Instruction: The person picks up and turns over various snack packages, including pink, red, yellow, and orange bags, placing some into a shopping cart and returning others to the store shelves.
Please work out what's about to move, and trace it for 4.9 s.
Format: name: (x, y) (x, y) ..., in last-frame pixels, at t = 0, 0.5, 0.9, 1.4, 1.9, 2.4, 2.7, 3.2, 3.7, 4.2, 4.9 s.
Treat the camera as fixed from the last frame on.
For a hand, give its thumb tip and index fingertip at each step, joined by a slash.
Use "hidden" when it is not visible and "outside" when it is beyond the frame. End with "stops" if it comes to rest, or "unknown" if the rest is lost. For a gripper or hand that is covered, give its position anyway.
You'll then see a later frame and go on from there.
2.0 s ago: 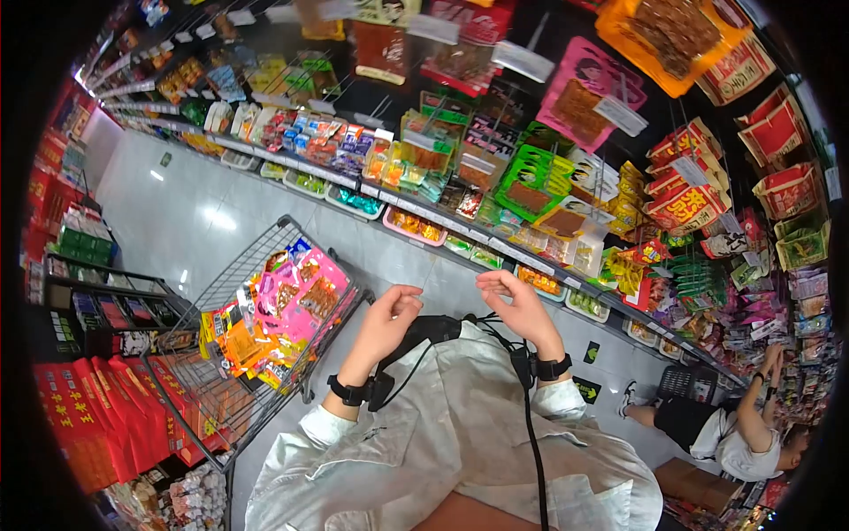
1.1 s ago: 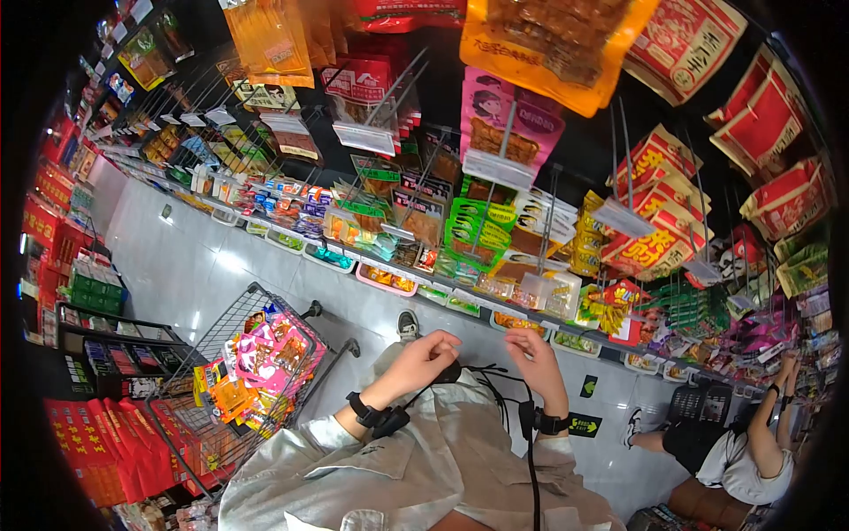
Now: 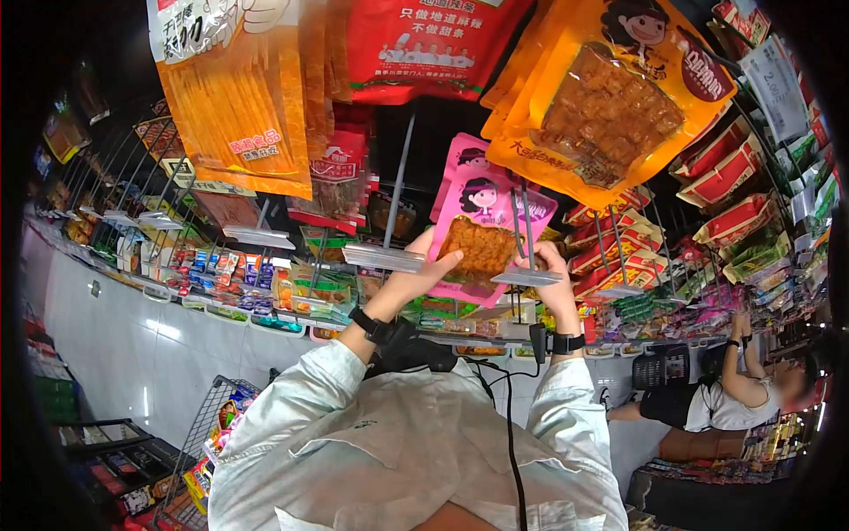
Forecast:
pink snack packet: (488, 234) (494, 298) (480, 338) (445, 381) (388, 419) (306, 434) (268, 465) stops
left hand: (458, 253)/(453, 227) (488, 338)/(477, 309) (495, 397)/(482, 371) (472, 457)/(450, 431) (381, 524)/(357, 504) outside outside (308, 526)/(305, 516) (336, 468)/(337, 460) (340, 386)/(343, 376) (270, 229)/(271, 226)
right hand: (520, 265)/(525, 247) (536, 334)/(540, 311) (537, 380)/(537, 352) (509, 423)/(501, 411) (406, 485)/(400, 464) outside/(285, 518) outside (376, 522)/(365, 506) (419, 443)/(408, 425) (428, 377)/(422, 358) (374, 262)/(371, 235)

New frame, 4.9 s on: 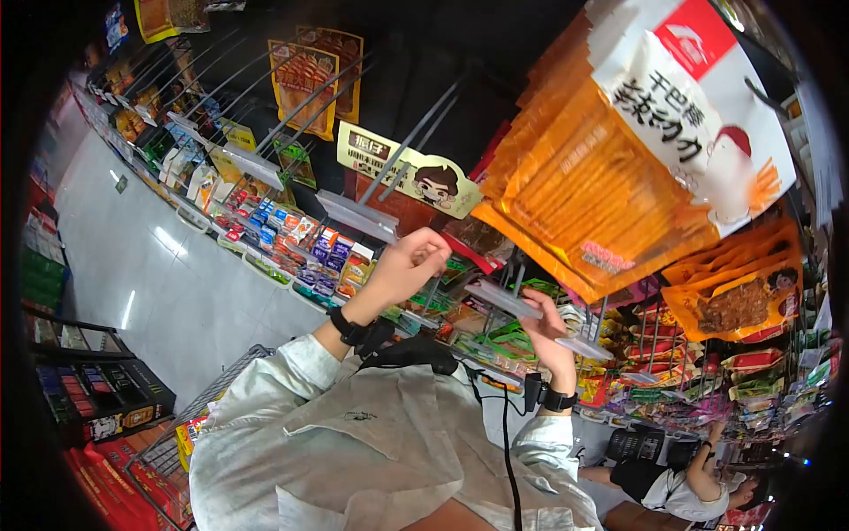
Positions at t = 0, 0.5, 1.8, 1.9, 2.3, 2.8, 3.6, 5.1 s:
red skewer snack packets: (478, 239) (478, 221) (478, 298) (475, 311) (448, 341) (411, 393) (266, 431) (283, 421)
left hand: (445, 257)/(443, 252) (443, 179)/(435, 151) (448, 325)/(433, 280) (454, 341)/(436, 298) (447, 405)/(423, 376) (407, 479)/(395, 461) outside/(226, 528) outside/(323, 524)
right hand: (522, 319)/(526, 294) (517, 289)/(520, 279) (504, 351)/(508, 335) (510, 367)/(514, 350) (513, 402)/(506, 385) (469, 452)/(462, 430) (270, 518)/(257, 506) (381, 529)/(375, 521)

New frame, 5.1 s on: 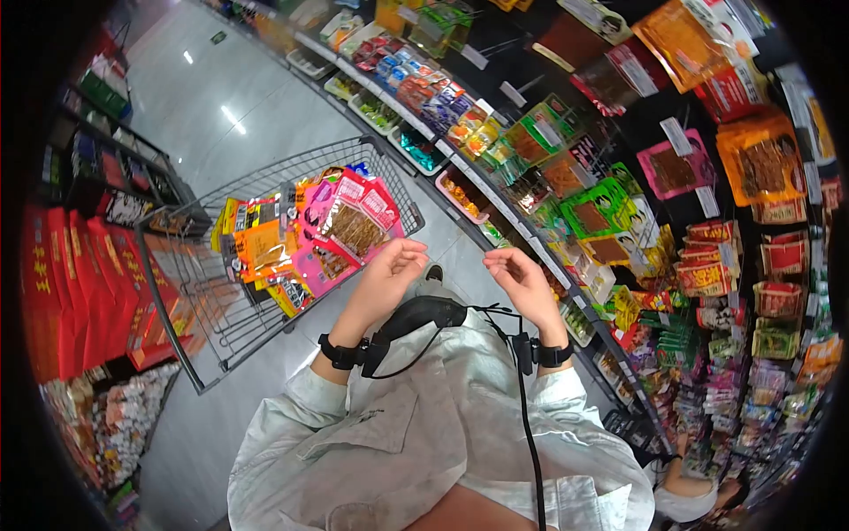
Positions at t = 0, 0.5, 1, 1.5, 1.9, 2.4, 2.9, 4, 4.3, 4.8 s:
green snack packet: (596, 211) (596, 211) (596, 211) (596, 211) (596, 211) (596, 211) (592, 212) (565, 258) (558, 270) (547, 283)
left hand: (420, 263)/(424, 249) (490, 279)/(490, 270) (582, 294)/(578, 288) (613, 309)/(613, 302) (589, 263)/(589, 257) (599, 220)/(600, 215) (606, 211)/(605, 195) (589, 242)/(588, 241) (577, 256)/(575, 254) (553, 293)/(556, 281)
right hand: (492, 270)/(488, 257) (541, 282)/(536, 267) (608, 302)/(606, 292) (611, 310)/(610, 301) (610, 264)/(609, 256) (623, 236)/(625, 231) (614, 228)/(616, 220) (605, 252)/(601, 247) (591, 269)/(590, 266) (590, 297)/(590, 292)

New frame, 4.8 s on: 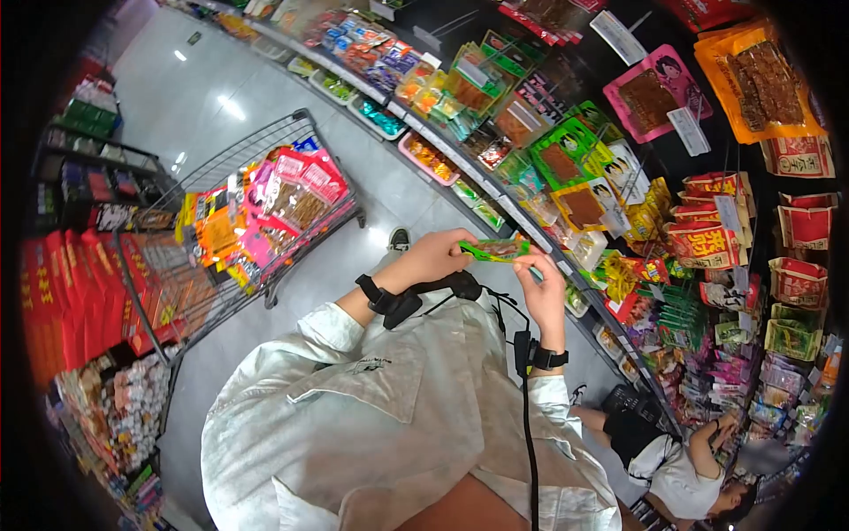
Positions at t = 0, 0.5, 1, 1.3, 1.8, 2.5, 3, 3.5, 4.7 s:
green snack packet: (495, 248) (443, 292) (392, 222) (296, 196) (272, 180) stops
left hand: (468, 261)/(474, 247) (405, 329)/(408, 323) (297, 280)/(305, 274) (243, 264)/(231, 237) (253, 264)/(257, 251) (362, 292)/(367, 281) (452, 322)/(454, 312) (525, 275)/(530, 268) (591, 198)/(595, 188)
right hand: (517, 266)/(518, 260) (461, 313)/(457, 307) (334, 247)/(331, 229) (245, 232)/(236, 211) (238, 231)/(236, 220) (405, 300)/(408, 285) (508, 323)/(510, 311) (561, 301)/(564, 293) (619, 234)/(617, 224)

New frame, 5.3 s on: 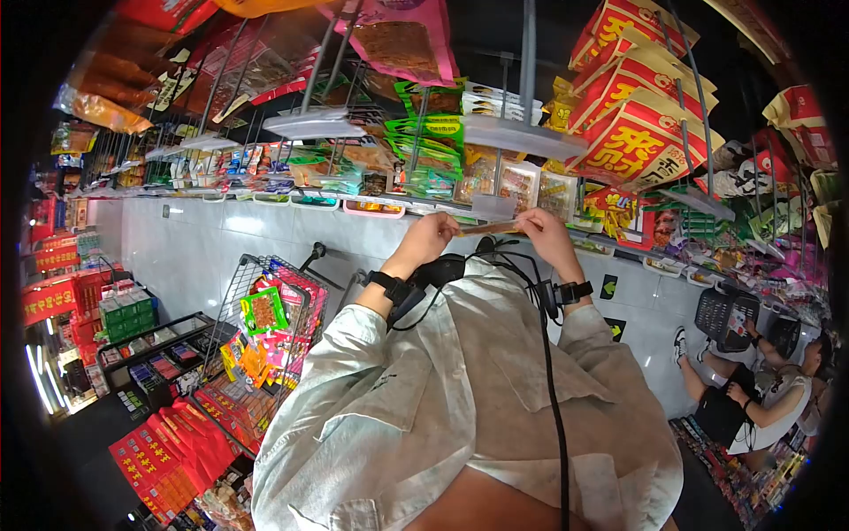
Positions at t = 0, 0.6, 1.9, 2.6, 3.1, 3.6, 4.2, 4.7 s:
yellow and white snack packet: (488, 227) (462, 268) (413, 324) (321, 349) (273, 322) (266, 316) stops
left hand: (450, 232)/(454, 229) (405, 295)/(406, 281) (371, 410)/(366, 391) (274, 411)/(270, 398) (237, 388)/(233, 380) (259, 399)/(261, 391) (286, 414)/(289, 408) (355, 438)/(358, 430)
right hand: (522, 221)/(521, 220) (466, 283)/(468, 279) (411, 393)/(408, 383) (287, 411)/(290, 407) (248, 367)/(245, 350) (267, 388)/(265, 372) (301, 427)/(302, 415) (391, 443)/(394, 432)

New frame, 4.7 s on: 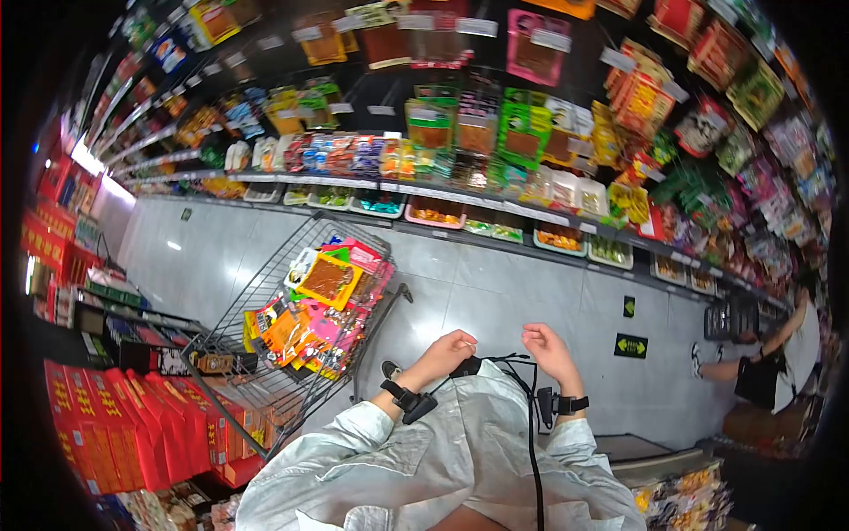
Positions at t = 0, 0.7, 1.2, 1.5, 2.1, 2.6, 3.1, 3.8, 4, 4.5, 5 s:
red and tan sunflower seed bag: (647, 106) (647, 106) (647, 106) (647, 106) (647, 106) (654, 113) (633, 124) (630, 165) (629, 186) (567, 242) (441, 287)
left hand: (472, 351)/(474, 344) (564, 287)/(566, 285) (570, 214)/(573, 216) (600, 167)/(599, 165) (627, 122)/(614, 107) (640, 131)/(631, 126) (618, 140)/(610, 139) (620, 192)/(608, 178) (618, 220)/(603, 204) (578, 276)/(556, 269) (457, 322)/(447, 308)
right hand: (525, 340)/(526, 330) (598, 307)/(598, 299) (623, 236)/(622, 229) (643, 169)/(643, 163) (652, 141)/(658, 132) (660, 155)/(663, 149) (643, 171)/(646, 162) (639, 215)/(647, 210) (639, 233)/(646, 227) (595, 259)/(592, 255) (486, 287)/(484, 274)

